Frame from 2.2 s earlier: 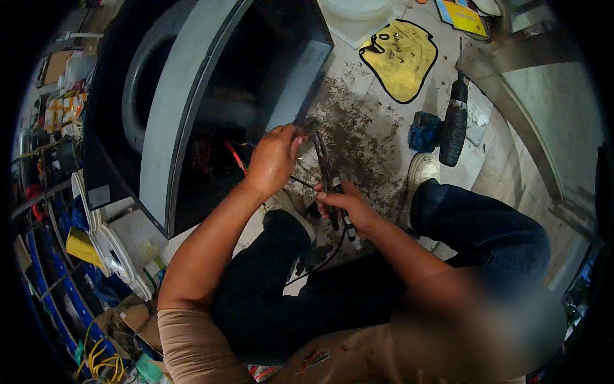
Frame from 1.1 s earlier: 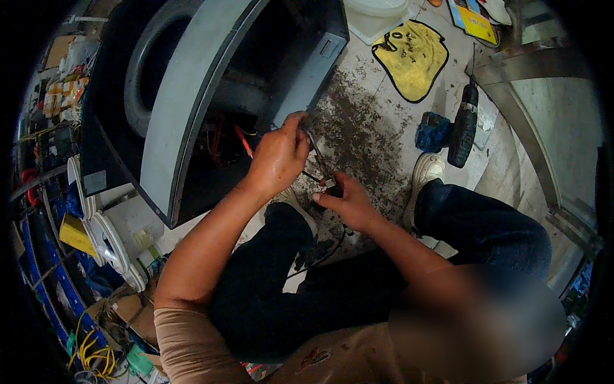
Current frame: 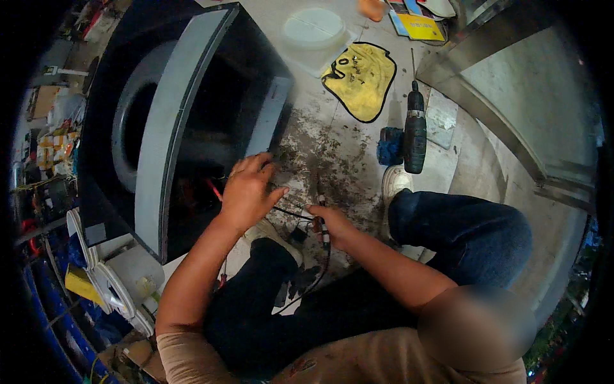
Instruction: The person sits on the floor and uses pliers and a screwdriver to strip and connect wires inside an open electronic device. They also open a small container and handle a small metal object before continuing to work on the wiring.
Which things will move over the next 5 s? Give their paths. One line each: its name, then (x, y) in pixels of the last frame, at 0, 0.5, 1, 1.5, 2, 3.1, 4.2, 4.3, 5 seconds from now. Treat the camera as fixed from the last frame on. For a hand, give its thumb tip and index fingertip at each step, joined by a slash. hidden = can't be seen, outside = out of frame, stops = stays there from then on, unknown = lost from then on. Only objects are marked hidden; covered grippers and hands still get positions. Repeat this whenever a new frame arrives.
wire stripping pliers: (318, 200) (325, 189) (372, 162) (335, 169) (343, 181) (336, 180) stops
bunch of thin colored wires: (221, 182) (235, 175) (235, 175) (235, 175) (235, 175) (235, 175) (211, 160) (213, 161) (218, 173)
left hand: (280, 188)/(273, 166) (296, 210)/(300, 190) (341, 210)/(338, 196) (329, 173)/(331, 172) (338, 178)/(338, 178) (227, 231)/(200, 221) (208, 203)/(194, 195) (208, 199)/(195, 192) (213, 244)/(209, 232)
right hand: (307, 206)/(309, 216) (348, 208)/(360, 191) (372, 184)/(376, 168) (350, 194)/(352, 156) (352, 191)/(343, 164) (373, 189)/(356, 165) (216, 163)/(217, 167) (218, 165)/(218, 169) (229, 168)/(225, 176)

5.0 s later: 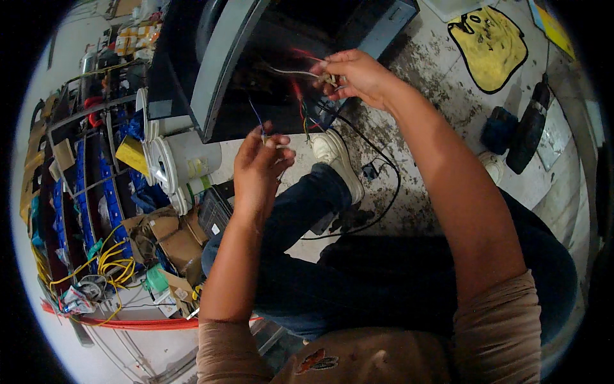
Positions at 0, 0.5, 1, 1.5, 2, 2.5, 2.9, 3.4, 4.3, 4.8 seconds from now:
wire stripping pliers: (433, 132) (433, 132) (433, 132) (433, 132) (433, 132) (412, 88) (328, 124) (320, 109) (318, 117) (309, 109)
bunch of thin colored wires: (305, 69) (302, 75) (305, 80) (318, 60) (324, 70) (324, 64) (320, 72) stops
left hand: (270, 139)/(272, 126) (288, 112)/(288, 92) (289, 99)/(290, 87) (303, 68)/(305, 60) (308, 74)/(311, 67) (307, 67)/(307, 63) (299, 74)/(302, 71) (300, 83)/(300, 80) (297, 76)/(298, 72) (298, 76)/(300, 70)
right hand: (320, 66)/(312, 74) (319, 83)/(312, 77) (320, 97)/(308, 80) (458, 123)/(464, 115) (415, 157)/(445, 140) (392, 122)/(401, 100) (332, 160)/(336, 125) (319, 136)/(333, 107) (318, 144)/(320, 125) (320, 139)/(318, 120)

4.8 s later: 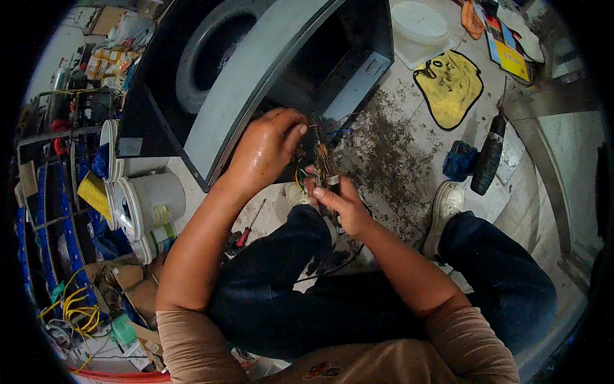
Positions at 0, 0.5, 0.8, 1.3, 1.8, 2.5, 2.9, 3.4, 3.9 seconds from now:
wire stripping pliers: (323, 163) (319, 161) (319, 161) (325, 161) (384, 141) (402, 181) stops
bunch of thin colored wires: (313, 127) (311, 125) (312, 125) (309, 126) (309, 127) (303, 130) (292, 126) (291, 115) (291, 115)
left hand: (300, 128)/(301, 123) (301, 128)/(298, 122) (301, 130)/(298, 122) (306, 136)/(292, 128) (308, 136)/(293, 130) (275, 152)/(276, 145) (288, 138)/(291, 127) (288, 118)/(287, 113) (293, 117)/(292, 116)
right hand: (316, 188)/(309, 170) (309, 191)/(315, 171) (311, 189)/(318, 172) (316, 180)/(335, 162) (365, 159)/(388, 152) (333, 129)/(330, 121) (301, 132)/(296, 126) (293, 119)/(289, 112) (293, 120)/(288, 114)

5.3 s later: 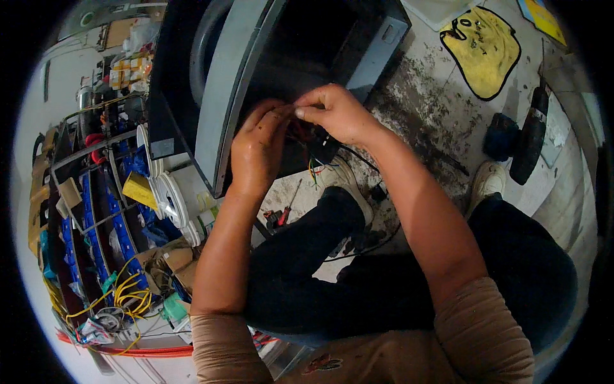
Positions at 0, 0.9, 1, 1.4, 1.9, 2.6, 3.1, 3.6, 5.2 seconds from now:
bunch of thin colored wires: (293, 109) (292, 117) (292, 117) (301, 124) (295, 123) stops
left hand: (286, 121)/(289, 111) (285, 123)/(277, 115) (287, 124)/(277, 115) (302, 128)/(299, 131) (285, 133)/(289, 119) (288, 129)/(288, 122) (283, 133)/(285, 119) (286, 129)/(290, 119) (290, 130)/(285, 117)
right hand: (296, 115)/(294, 114) (297, 124)/(295, 115) (298, 123)/(295, 113) (310, 125)/(302, 116) (308, 127)/(300, 118) (301, 129)/(298, 122) (303, 124)/(299, 115) stops

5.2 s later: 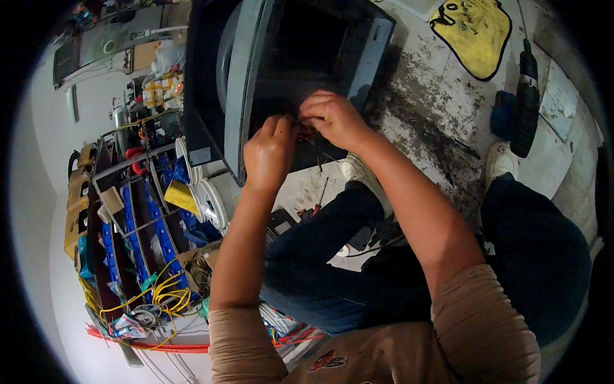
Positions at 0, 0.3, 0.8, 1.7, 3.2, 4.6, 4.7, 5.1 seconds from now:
bunch of thin colored wires: (298, 123) (297, 125) (300, 121) (300, 122) (300, 122) (298, 135) stops
left hand: (294, 129)/(289, 119) (296, 127)/(299, 130) (292, 128)/(289, 120) (291, 129)/(295, 123) (294, 128)/(291, 119) (337, 264)/(336, 259) (340, 266)/(338, 261) (337, 252)/(335, 245)
right hand: (309, 122)/(304, 116) (306, 126)/(302, 119) (308, 122)/(303, 116) (311, 124)/(303, 118) (306, 125)/(303, 118) (333, 81)/(334, 60) (350, 82)/(344, 52) (509, 353)/(513, 345)

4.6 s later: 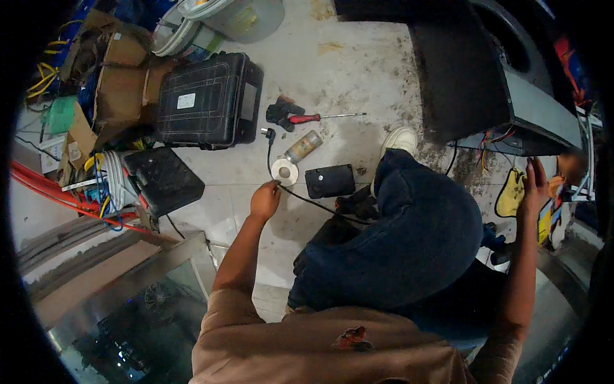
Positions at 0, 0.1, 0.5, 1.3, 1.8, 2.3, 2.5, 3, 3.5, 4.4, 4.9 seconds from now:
small jar with metal lid: (304, 146) (304, 146) (304, 146) (304, 146) (304, 146) (304, 146) (304, 147) (366, 118) (527, 257) (528, 242) (526, 237)
left hand: (278, 191)/(279, 184) (274, 194)/(275, 186) (277, 174)/(277, 164) (303, 153)/(308, 144) (277, 184)/(278, 175) (282, 192)/(278, 179) (295, 165)/(286, 148) (345, 139)/(349, 102) (514, 261)/(552, 249) (523, 257)/(546, 235) (544, 238)/(539, 216)
right hand: (531, 166)/(534, 157) (544, 194)/(549, 183) (398, 366)/(398, 362) (352, 357)/(353, 351) (545, 301)/(550, 293) (531, 205)/(536, 185) (524, 222)/(528, 205) (509, 208)/(517, 182) (502, 270)/(526, 228) (508, 249)/(532, 225) (508, 241)/(532, 226)

